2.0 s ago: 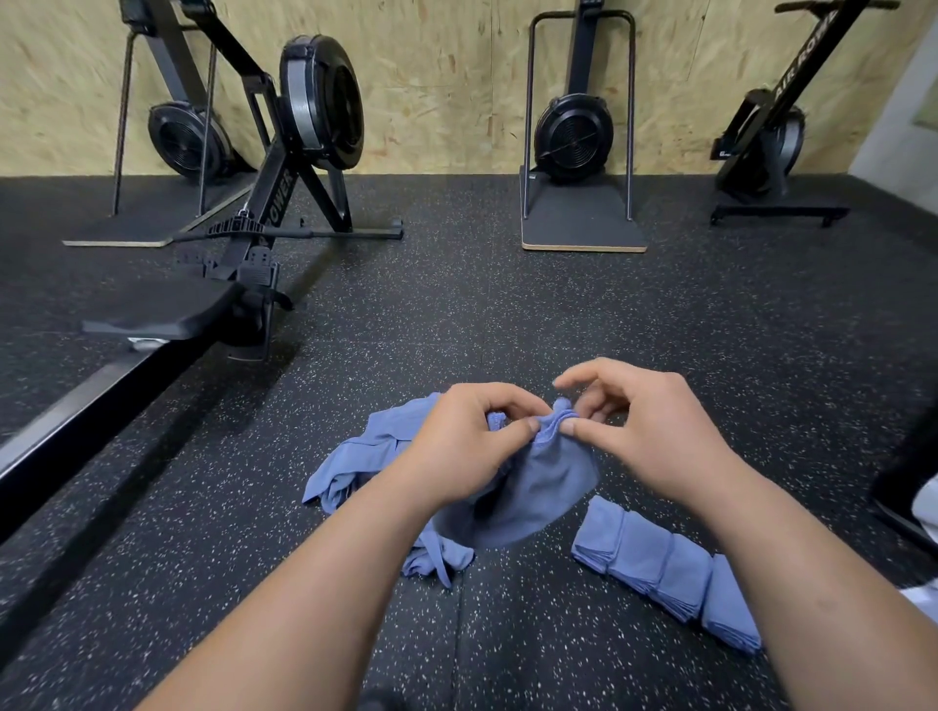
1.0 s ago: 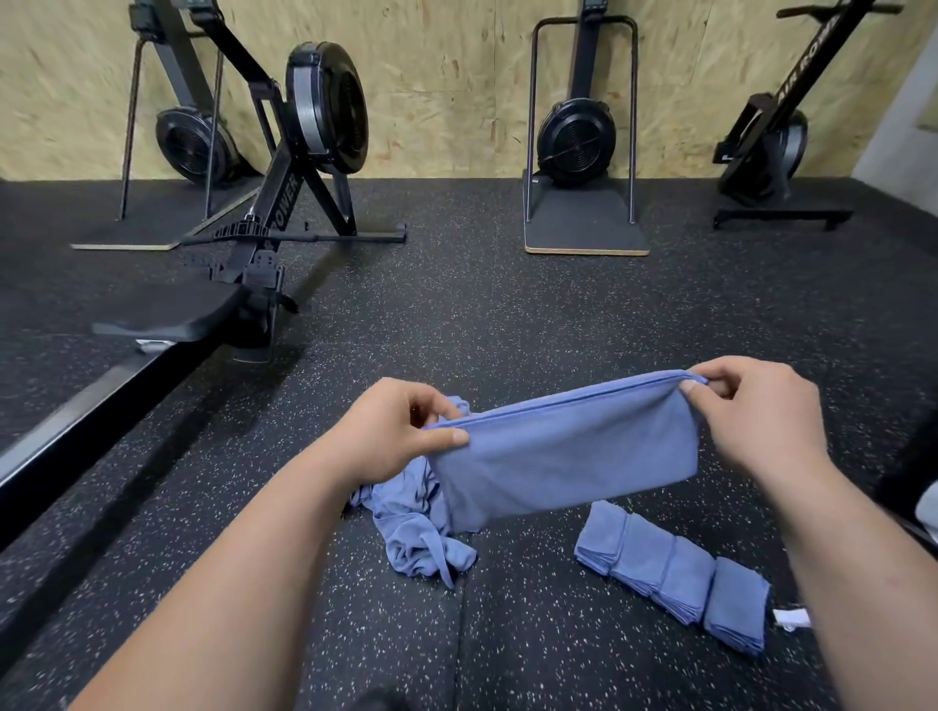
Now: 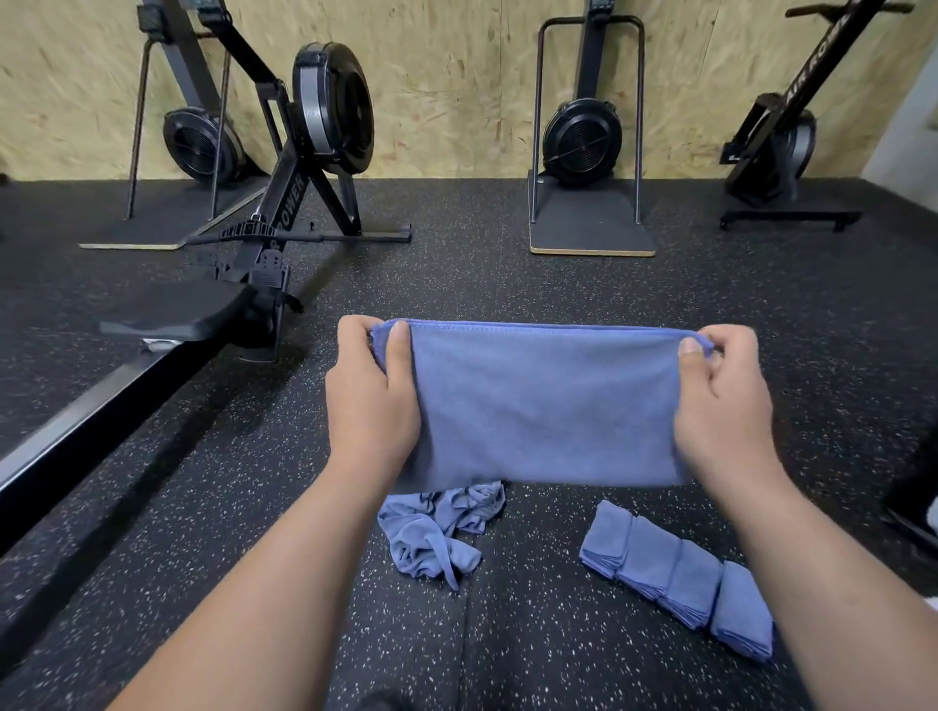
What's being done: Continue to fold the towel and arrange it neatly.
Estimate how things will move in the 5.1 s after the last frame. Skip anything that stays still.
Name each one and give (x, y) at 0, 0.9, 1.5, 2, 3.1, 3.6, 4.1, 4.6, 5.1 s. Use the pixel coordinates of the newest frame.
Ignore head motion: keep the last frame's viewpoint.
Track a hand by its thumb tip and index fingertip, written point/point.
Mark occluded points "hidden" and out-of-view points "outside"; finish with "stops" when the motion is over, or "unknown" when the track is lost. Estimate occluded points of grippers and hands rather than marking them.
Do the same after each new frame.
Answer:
blue microfiber towel: (542, 403) (543, 427) (545, 417) (544, 392) (549, 417) (561, 410) (614, 516) (576, 552) (564, 560)
left hand: (395, 325)/(388, 340) (406, 370)/(398, 346) (430, 407)/(434, 390) (416, 349)/(418, 363) (526, 398)/(517, 400) (539, 401)/(524, 412) (591, 450)/(590, 486) (555, 489)/(542, 534) (552, 548)/(535, 523)
right hand: (694, 343)/(693, 343) (662, 368)/(666, 346) (661, 411)/(647, 369) (674, 357)/(667, 349) (560, 406)/(571, 374) (629, 406)/(616, 389) (632, 451)/(626, 458) (575, 537)/(588, 509) (581, 578)/(594, 542)

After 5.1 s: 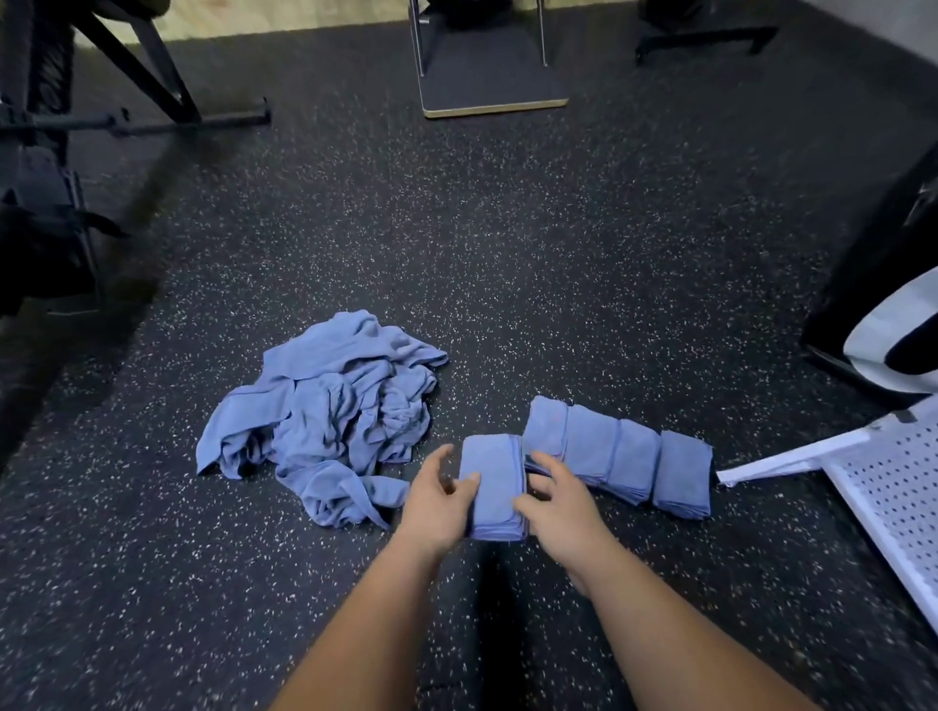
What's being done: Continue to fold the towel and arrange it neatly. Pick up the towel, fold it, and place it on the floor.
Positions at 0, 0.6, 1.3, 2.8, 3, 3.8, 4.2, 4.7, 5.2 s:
blue microfiber towel: (494, 485) (503, 398) (507, 403) hidden hidden hidden hidden hidden hidden
blue microfiber towel: hidden hidden hidden (361, 409) (432, 478) outside outside outside outside
left hand: (479, 475)/(457, 448) (481, 428)/(496, 400) (494, 436)/(497, 406) (330, 365)/(348, 351) (367, 378)/(387, 317) outside (694, 464)/(694, 493) (570, 424)/(556, 430) (638, 485)/(667, 544)
right hand: (515, 503)/(526, 456) (510, 438)/(515, 411) (512, 454)/(515, 419) (416, 448)/(422, 376) (445, 487)/(458, 418) outside outside/(912, 604) outside/(929, 489) (917, 682)/(870, 585)

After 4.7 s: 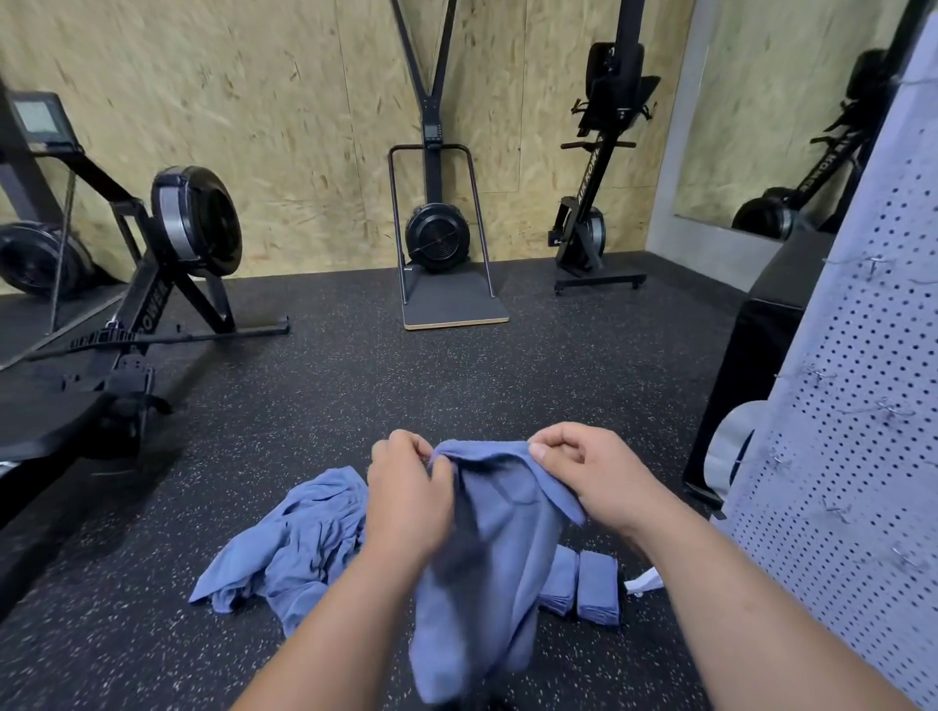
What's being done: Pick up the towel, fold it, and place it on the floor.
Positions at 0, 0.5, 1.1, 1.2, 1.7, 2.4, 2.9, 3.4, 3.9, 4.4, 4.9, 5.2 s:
blue microfiber towel: (487, 557) (513, 584) (525, 581) (530, 583) (503, 554) (511, 599) (515, 539) (530, 604) (530, 554) (512, 559) (537, 532) (504, 546)
left hand: (439, 454)/(432, 454) (457, 468)/(462, 481) (504, 471)/(510, 472) (503, 468)/(506, 478) (405, 429)/(413, 438) (497, 479)/(502, 485) (428, 445)/(434, 449) (511, 485)/(512, 492) (473, 472)/(470, 484) (421, 453)/(423, 464) (494, 461)/(498, 450) (502, 453)/(502, 442)
right hand: (535, 448)/(529, 455) (524, 507)/(512, 481) (521, 475)/(520, 483) (521, 476)/(520, 483) (549, 493)/(554, 495) (516, 492)/(516, 491) (552, 481)/(557, 480) (529, 500)/(529, 495) (587, 511)/(577, 512) (571, 494)/(573, 502) (546, 472)/(522, 448) (530, 469)/(523, 462)

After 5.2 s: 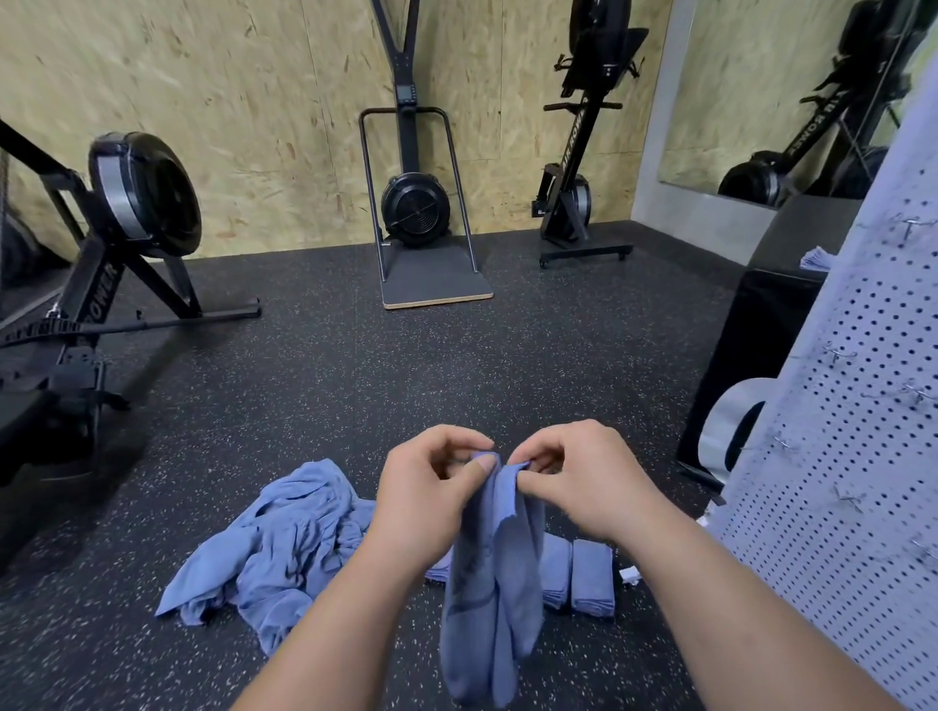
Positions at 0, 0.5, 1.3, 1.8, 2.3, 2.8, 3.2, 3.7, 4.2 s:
blue microfiber towel: (494, 575) (498, 549) (479, 571) (494, 537) (480, 544) (492, 525) (507, 543) (509, 476) (507, 555)
left hand: (488, 462)/(489, 451) (499, 458)/(508, 444) (484, 470)/(488, 459) (382, 452)/(385, 437) (371, 454)/(378, 450) (359, 464)/(369, 463) (354, 458)/(359, 464) (361, 416)/(372, 421) (387, 459)/(395, 468)
right hand: (523, 479)/(514, 472) (512, 460)/(533, 479) (510, 499)/(520, 495) (597, 505)/(608, 502) (600, 493)/(601, 491) (603, 464)/(605, 461) (601, 464)/(608, 465) (644, 396)/(641, 404) (584, 424)/(590, 435)

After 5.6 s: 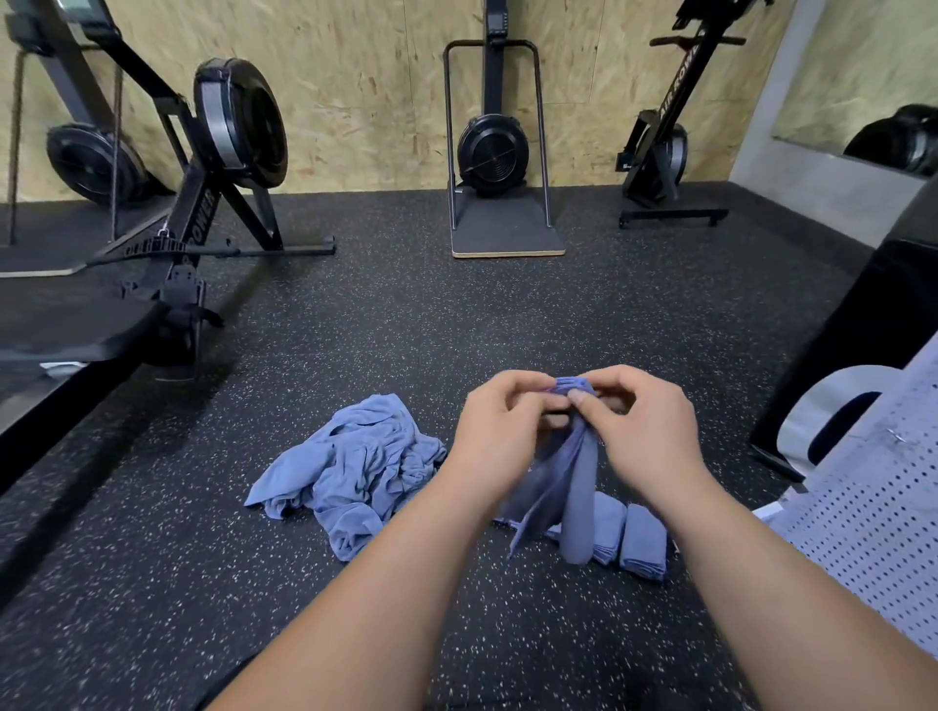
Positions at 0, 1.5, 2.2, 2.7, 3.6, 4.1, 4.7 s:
blue microfiber towel: (560, 472) (550, 479) (544, 469) (587, 503) (570, 439) (613, 463) (603, 490)
left hand: (539, 407)/(554, 390) (501, 408)/(497, 406) (497, 388)/(499, 369) (558, 417)/(559, 411) (437, 378)/(451, 383) (599, 408)/(594, 373) (599, 407)/(601, 414)
right hand: (576, 396)/(579, 389) (608, 421)/(612, 420) (611, 408)/(617, 409) (583, 464)/(585, 433) (673, 420)/(666, 401) (647, 419)/(660, 410) (636, 422)/(634, 419)

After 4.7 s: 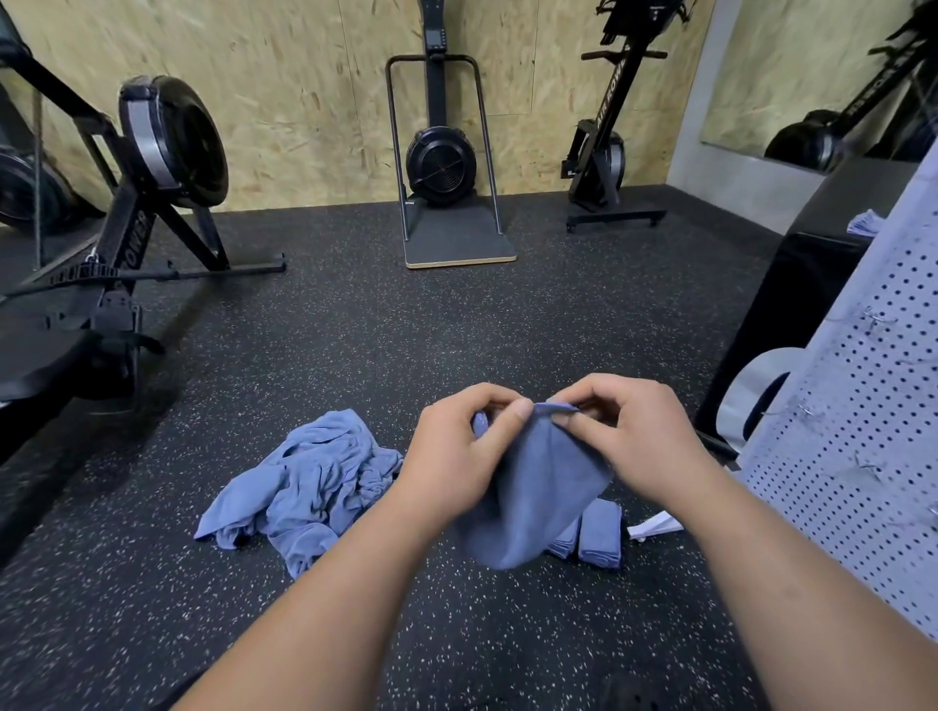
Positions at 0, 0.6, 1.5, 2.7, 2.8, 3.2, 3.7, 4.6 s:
blue microfiber towel: (531, 484) (518, 496) (514, 487) (516, 438) (531, 451) (510, 426) (524, 413) (523, 447)
left hand: (521, 405)/(524, 411) (523, 421)/(521, 425) (515, 419)/(526, 395) (450, 393)/(440, 398) (460, 440)/(453, 423) (396, 411)/(390, 412) (410, 378)/(407, 387) (430, 407)/(419, 386)
right hand: (558, 416)/(555, 413) (546, 428)/(540, 413) (553, 418)/(545, 403) (626, 392)/(630, 384) (639, 390)/(643, 384) (618, 403)/(620, 398) (651, 371)/(648, 376) (623, 411)/(619, 395)

